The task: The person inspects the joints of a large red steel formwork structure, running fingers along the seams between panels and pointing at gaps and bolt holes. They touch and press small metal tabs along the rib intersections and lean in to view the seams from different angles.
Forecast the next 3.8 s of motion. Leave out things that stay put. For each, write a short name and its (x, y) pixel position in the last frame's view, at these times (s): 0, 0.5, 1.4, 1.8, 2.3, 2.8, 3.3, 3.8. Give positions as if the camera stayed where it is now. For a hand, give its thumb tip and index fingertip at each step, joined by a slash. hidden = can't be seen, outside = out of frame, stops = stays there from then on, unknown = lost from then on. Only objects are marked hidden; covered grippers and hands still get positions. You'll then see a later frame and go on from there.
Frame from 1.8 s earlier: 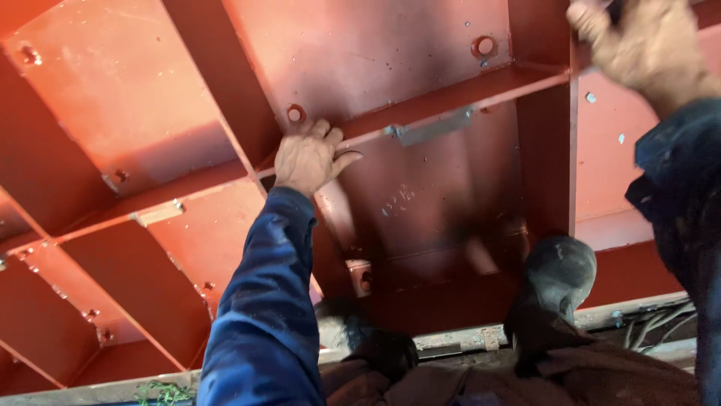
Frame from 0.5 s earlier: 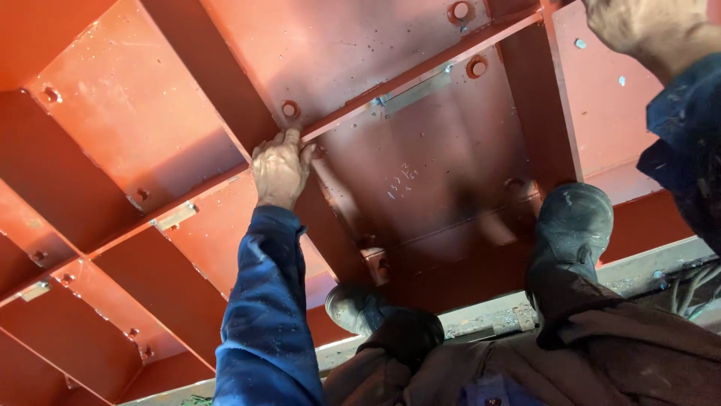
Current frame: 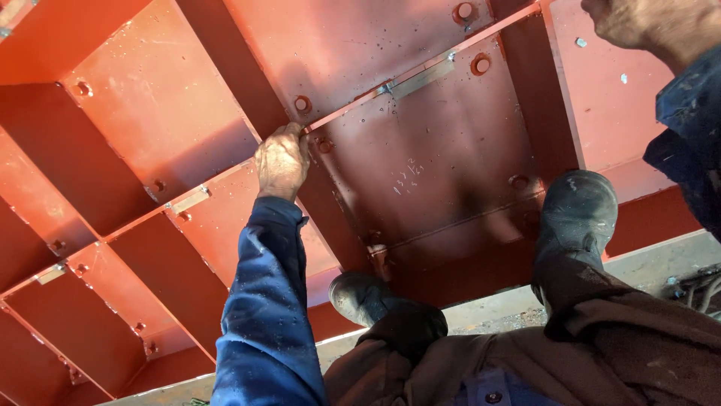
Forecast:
left hand: (306, 138)/(301, 127) (304, 147)/(298, 129) (300, 164)/(297, 125) (293, 163)/(297, 121) (288, 158)/(275, 119) (311, 160)/(297, 116) (351, 167)/(355, 119) (325, 160)/(333, 123)
right hand: (602, 14)/(607, 6) (559, 47)/(561, 28) (523, 63)/(521, 44) (530, 55)/(523, 35) (493, 52)/(499, 55) (489, 92)/(438, 64) (442, 122)/(397, 79) (465, 109)/(427, 75)

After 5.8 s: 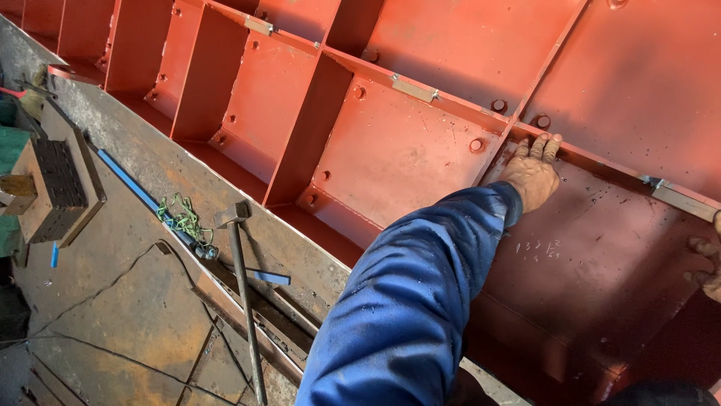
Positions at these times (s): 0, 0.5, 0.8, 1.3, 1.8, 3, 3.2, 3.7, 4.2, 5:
left hand: (544, 183)/(543, 171) (546, 182)/(545, 169) (550, 182)/(545, 175) (541, 185)/(547, 171) (529, 185)/(538, 160) (538, 185)/(534, 172) (540, 185)/(535, 170) (540, 185)/(537, 167) (539, 186)/(532, 172) (540, 183)/(556, 144)

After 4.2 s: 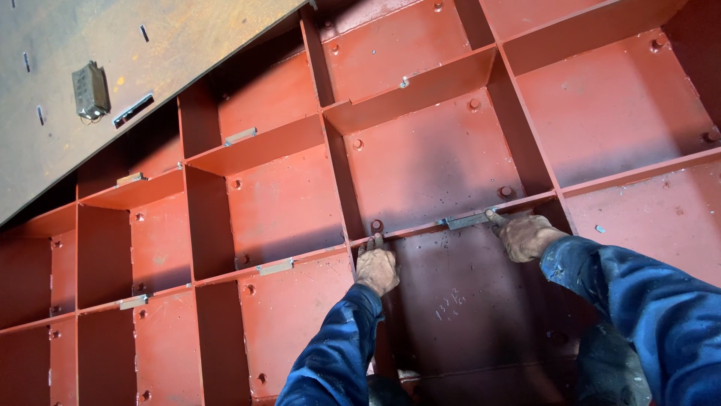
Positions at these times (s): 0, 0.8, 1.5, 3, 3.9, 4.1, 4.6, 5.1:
left hand: (397, 268)/(388, 261) (396, 266)/(386, 236) (397, 267)/(386, 251) (397, 266)/(386, 263) (398, 278)/(389, 268) (398, 279)/(388, 269) (395, 292)/(399, 274) (403, 291)/(403, 274)
right hand: (513, 242)/(500, 230) (511, 242)/(484, 224) (512, 243)/(481, 220) (511, 241)/(481, 222) (509, 269)/(488, 234) (511, 269)/(489, 236) (513, 263)/(497, 238) (528, 286)/(517, 263)

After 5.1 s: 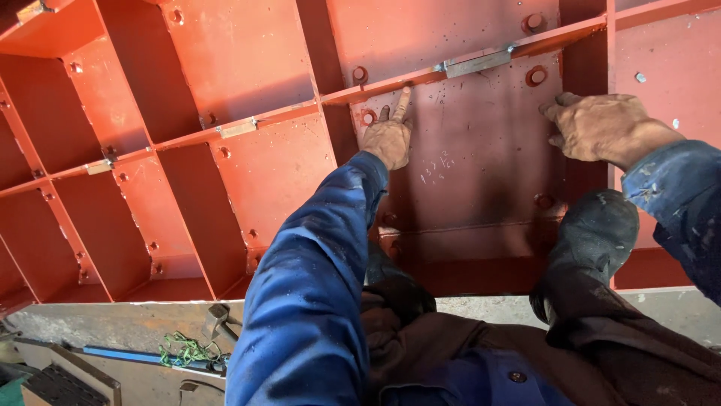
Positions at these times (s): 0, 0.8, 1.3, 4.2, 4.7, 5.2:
left hand: (402, 149)/(404, 129) (400, 132)/(409, 117) (400, 133)/(408, 121) (397, 136)/(406, 127) (398, 135)/(409, 119) (399, 143)/(407, 138)

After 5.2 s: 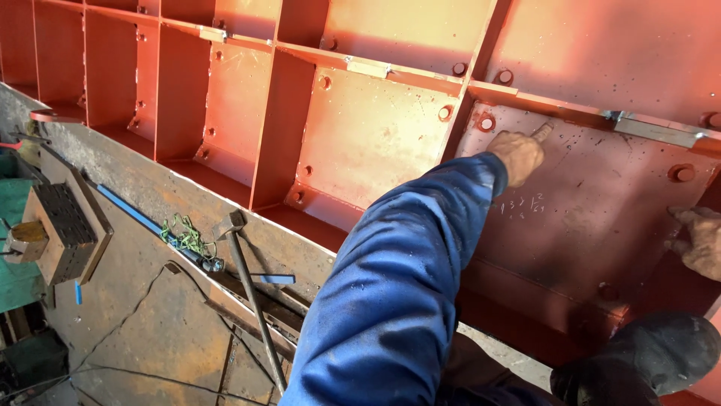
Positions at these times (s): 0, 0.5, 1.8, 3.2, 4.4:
right hand: (669, 240)/(675, 207) (668, 245)/(675, 210) (669, 256)/(671, 232) (656, 246)/(664, 238) (661, 238)/(661, 239)

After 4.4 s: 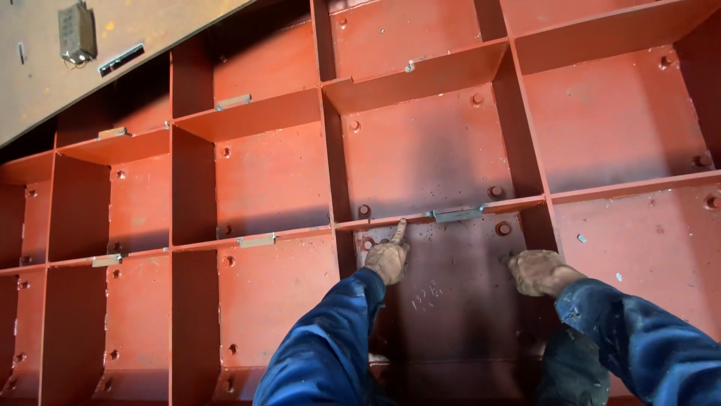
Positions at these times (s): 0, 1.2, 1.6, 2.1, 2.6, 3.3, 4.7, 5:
left hand: (399, 267)/(403, 252) (403, 267)/(407, 251) (404, 276)/(412, 246) (378, 249)/(360, 211) (365, 278)/(350, 240) (356, 274)/(352, 267) (359, 272)/(360, 264) (358, 265)/(359, 263)
right hand: (520, 276)/(521, 276) (505, 257)/(481, 231) (509, 257)/(485, 232) (492, 256)/(472, 219) (489, 260)/(468, 224) (489, 263)/(468, 225) (499, 253)/(472, 211) (503, 258)/(471, 217)

